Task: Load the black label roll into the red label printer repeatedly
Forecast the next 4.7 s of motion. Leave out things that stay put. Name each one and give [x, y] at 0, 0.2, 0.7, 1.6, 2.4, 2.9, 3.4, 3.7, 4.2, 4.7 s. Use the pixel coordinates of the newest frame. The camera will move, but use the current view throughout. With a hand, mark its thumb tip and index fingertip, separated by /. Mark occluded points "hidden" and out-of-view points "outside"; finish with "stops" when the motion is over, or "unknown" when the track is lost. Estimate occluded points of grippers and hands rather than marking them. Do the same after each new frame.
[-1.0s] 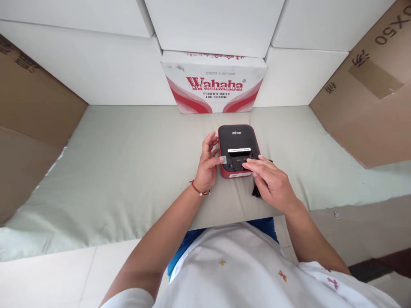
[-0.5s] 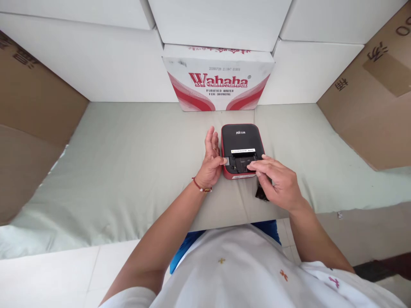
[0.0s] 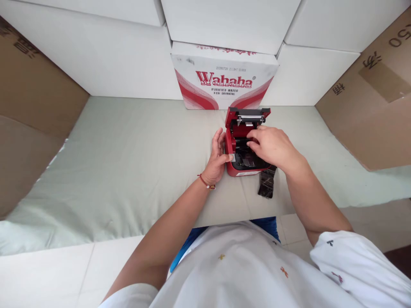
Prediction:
black label roll with white core: [247, 151] [245, 151] [245, 152] [298, 163] [298, 191] stops
black label roll with white core: [267, 181] [267, 181] [267, 181] [267, 181] [284, 171] [245, 144] [242, 143] [244, 150] stops
left hand: [233, 158]/[222, 129] [233, 157]/[223, 129] [233, 157]/[227, 132] [232, 156]/[228, 132] [233, 157]/[228, 132] [231, 153]/[227, 135] [255, 172]/[255, 159] [258, 181]/[256, 161] [268, 185]/[260, 164] [267, 189]/[263, 168]
right hand: [250, 142]/[247, 141] [247, 144]/[244, 142] [247, 144]/[242, 137] [297, 156]/[298, 155] [291, 174]/[279, 167] [250, 141]/[243, 133] [249, 140]/[241, 136] [245, 137]/[242, 139] [263, 121]/[251, 113] [266, 149]/[260, 150]

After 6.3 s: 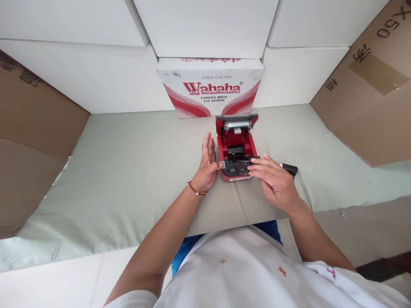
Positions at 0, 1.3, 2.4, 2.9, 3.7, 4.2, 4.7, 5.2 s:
black label roll with white core: [290, 171] [290, 171] [284, 182] [240, 150] stops
black label roll with white core: [236, 152] [270, 169] [278, 141] stops
left hand: [225, 160]/[210, 133] [223, 162]/[218, 137] [223, 162]/[220, 141] [223, 163]/[217, 143] [242, 179]/[255, 164] [239, 178]/[249, 171] stops
right hand: [262, 175]/[246, 178] [270, 164]/[268, 159] [292, 182]/[281, 172] [242, 146]/[236, 139] [237, 146]/[237, 143] [256, 123]/[245, 118] [263, 153]/[264, 160] [260, 155]/[258, 162]

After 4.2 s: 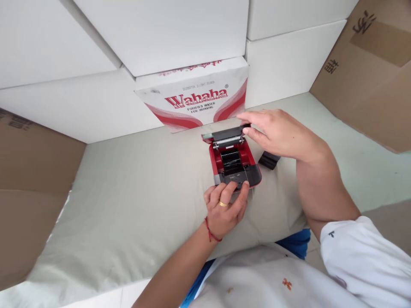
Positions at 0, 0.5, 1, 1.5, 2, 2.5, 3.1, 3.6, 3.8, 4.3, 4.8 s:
black label roll with white core: [232, 161] [232, 161] [232, 161] [232, 161] [232, 161] [232, 163] [291, 172] [293, 204] stops
black label roll with white core: [270, 160] [270, 160] [270, 160] [270, 160] [270, 160] [270, 160] [270, 160] [274, 151] [275, 149] [267, 206] [244, 188]
left hand: [239, 193]/[248, 185] [238, 193]/[250, 183] [235, 195]/[247, 184] [220, 180]/[202, 153] [219, 178]/[200, 150] [219, 178]/[208, 153] [218, 178]/[211, 154] stops
right hand: [246, 130]/[234, 126] [261, 162]/[263, 170] [257, 165]/[257, 172] [261, 173]/[259, 183] [254, 177]/[253, 186] [235, 155]/[234, 157] [294, 166]/[292, 161] [265, 167]/[264, 161] [270, 159]/[270, 150] [289, 202]/[272, 190] [251, 180]/[244, 176]

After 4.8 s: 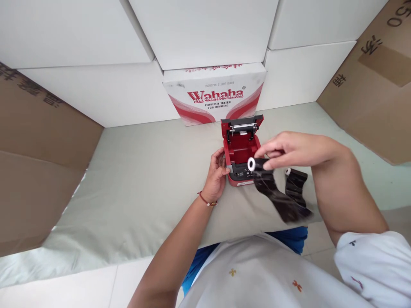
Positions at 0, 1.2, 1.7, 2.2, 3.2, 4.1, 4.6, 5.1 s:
black label roll with white core: [263, 170] [242, 154] [244, 155] hidden hidden [243, 154] [245, 153] [265, 178]
left hand: [230, 167]/[225, 150] [266, 198]/[268, 177] [275, 201]/[273, 195] [275, 204]/[276, 197] [231, 165]/[221, 143] [216, 155]/[216, 156] [217, 162]/[222, 162] [221, 159]/[221, 158]
right hand: [266, 168]/[257, 167] [242, 149]/[238, 147] [256, 132]/[247, 114] [264, 156]/[261, 158] [278, 183]/[256, 177] [246, 147]/[242, 149] [254, 155]/[251, 150] [288, 158]/[284, 154]

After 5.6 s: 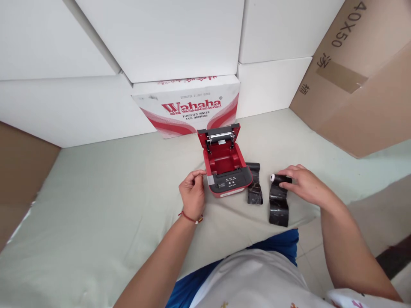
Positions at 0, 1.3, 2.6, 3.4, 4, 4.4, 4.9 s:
black label roll with white core: [280, 192] [215, 166] hidden hidden [216, 165] [216, 161] [279, 183]
left hand: [201, 173]/[205, 172] [230, 199]/[240, 186] [227, 194]/[237, 186] [210, 176]/[192, 151] [211, 177]/[198, 154] [211, 177]/[199, 154] [209, 176]/[203, 155]
right hand: [281, 181]/[276, 176] [223, 157]/[220, 156] [243, 171]/[241, 174] [241, 187]/[226, 186] [225, 156]/[222, 160] [227, 162]/[226, 158] [277, 170]/[276, 169]

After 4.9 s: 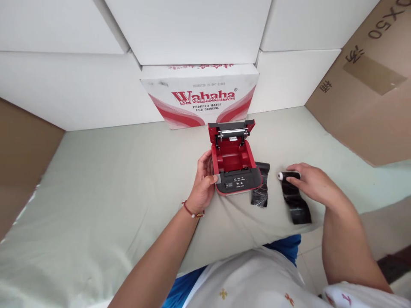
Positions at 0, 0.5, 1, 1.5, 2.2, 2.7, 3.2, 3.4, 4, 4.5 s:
black label roll with white core: [293, 188] [301, 217] stops
black label roll with white core: [261, 181] [260, 184] [239, 170] [235, 157] [233, 162] stops
left hand: [219, 175]/[213, 151] [219, 176]/[213, 154] [212, 178]/[206, 161] [239, 188]/[239, 169] [246, 203]/[247, 182] [256, 205]/[251, 186] [256, 205]/[253, 185] [254, 205]/[251, 185] [217, 172]/[201, 142] [220, 173]/[200, 144]
right hand: [288, 174]/[287, 171] [267, 176]/[264, 173] [248, 165]/[243, 159] [239, 155]/[233, 149] [248, 126]/[243, 114] [257, 162]/[245, 159] [261, 176]/[254, 175] [259, 173]/[253, 172] [260, 198]/[241, 188] [257, 192]/[239, 189]

